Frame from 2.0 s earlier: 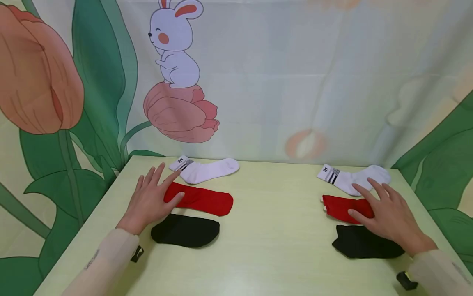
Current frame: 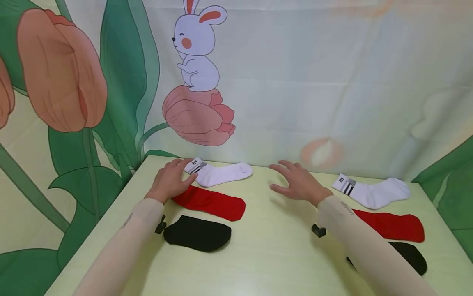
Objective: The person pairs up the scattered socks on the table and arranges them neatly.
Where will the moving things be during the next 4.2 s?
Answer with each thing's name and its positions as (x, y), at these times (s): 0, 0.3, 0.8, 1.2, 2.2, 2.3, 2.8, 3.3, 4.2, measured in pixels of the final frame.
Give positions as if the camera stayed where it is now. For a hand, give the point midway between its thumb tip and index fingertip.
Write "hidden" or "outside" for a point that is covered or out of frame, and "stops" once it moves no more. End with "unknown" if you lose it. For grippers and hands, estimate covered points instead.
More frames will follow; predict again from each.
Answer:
right hand: (262, 174) (256, 175) (248, 173) (242, 173) (235, 175) stops

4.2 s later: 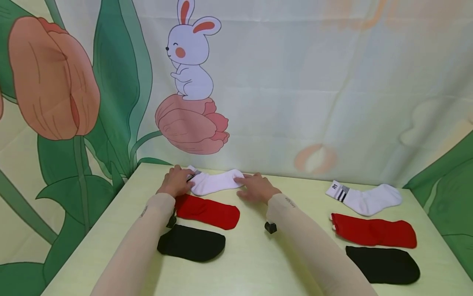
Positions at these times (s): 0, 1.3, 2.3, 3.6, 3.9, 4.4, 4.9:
white sock with black stripes: (214, 183) (213, 179) (228, 175) (254, 194) (260, 199) (267, 207) (273, 216)
left hand: (194, 176) (190, 167) (201, 164) (223, 179) (225, 184) (230, 192) (234, 199)
right hand: (231, 182) (234, 174) (250, 164) (275, 181) (280, 186) (288, 194) (294, 203)

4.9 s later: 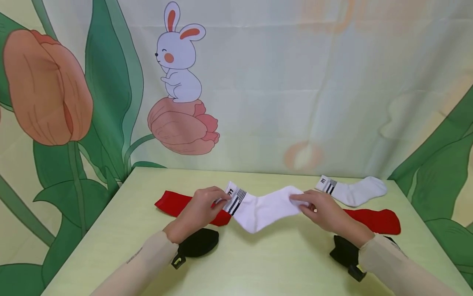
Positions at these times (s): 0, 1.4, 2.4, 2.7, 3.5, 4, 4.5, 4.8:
white sock with black stripes: (263, 210) (274, 235) (276, 249) (276, 249) (278, 253) stops
left hand: (226, 196) (234, 215) (237, 226) (237, 227) (238, 232) stops
right hand: (283, 198) (295, 218) (297, 231) (296, 233) (296, 236) stops

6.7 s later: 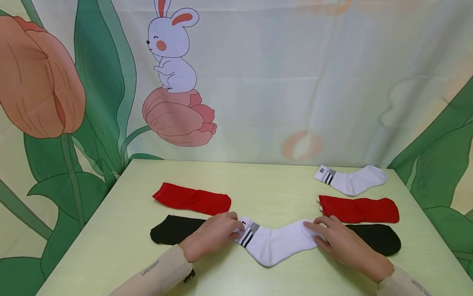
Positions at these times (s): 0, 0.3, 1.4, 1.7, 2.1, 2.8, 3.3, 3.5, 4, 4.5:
left hand: (235, 225) (235, 225) (243, 210) (251, 202) (262, 195) (286, 182) (297, 177) (298, 176) (305, 176) (311, 175)
right hand: (296, 225) (295, 225) (307, 211) (310, 203) (319, 194) (332, 179) (340, 174) (340, 173) (346, 174) (350, 175)

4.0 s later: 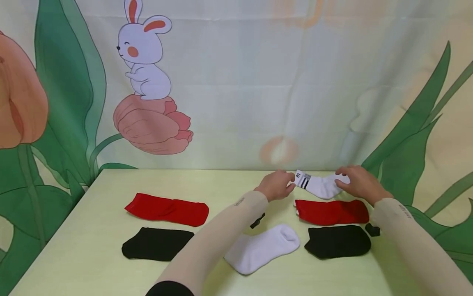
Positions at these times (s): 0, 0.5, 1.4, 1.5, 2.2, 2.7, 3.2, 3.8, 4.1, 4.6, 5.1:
left hand: (282, 180) (288, 179) (296, 182) (295, 182) (289, 183) unknown

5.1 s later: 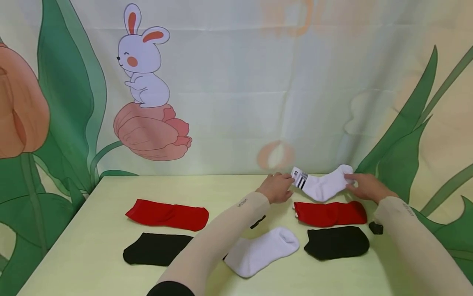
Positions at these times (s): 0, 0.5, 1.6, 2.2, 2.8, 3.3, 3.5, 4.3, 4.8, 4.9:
white sock with black stripes: (322, 187) (323, 185) (315, 185) (304, 188) (296, 193) (288, 199) (285, 202) (271, 219) (264, 228) (262, 231)
left hand: (281, 181) (280, 181) (271, 180) (259, 181) (251, 186) (243, 191) (240, 193) (227, 209) (219, 217) (218, 219)
right hand: (327, 177) (329, 177) (326, 178) (318, 181) (310, 186) (305, 191) (304, 194) (294, 207) (288, 215) (287, 216)

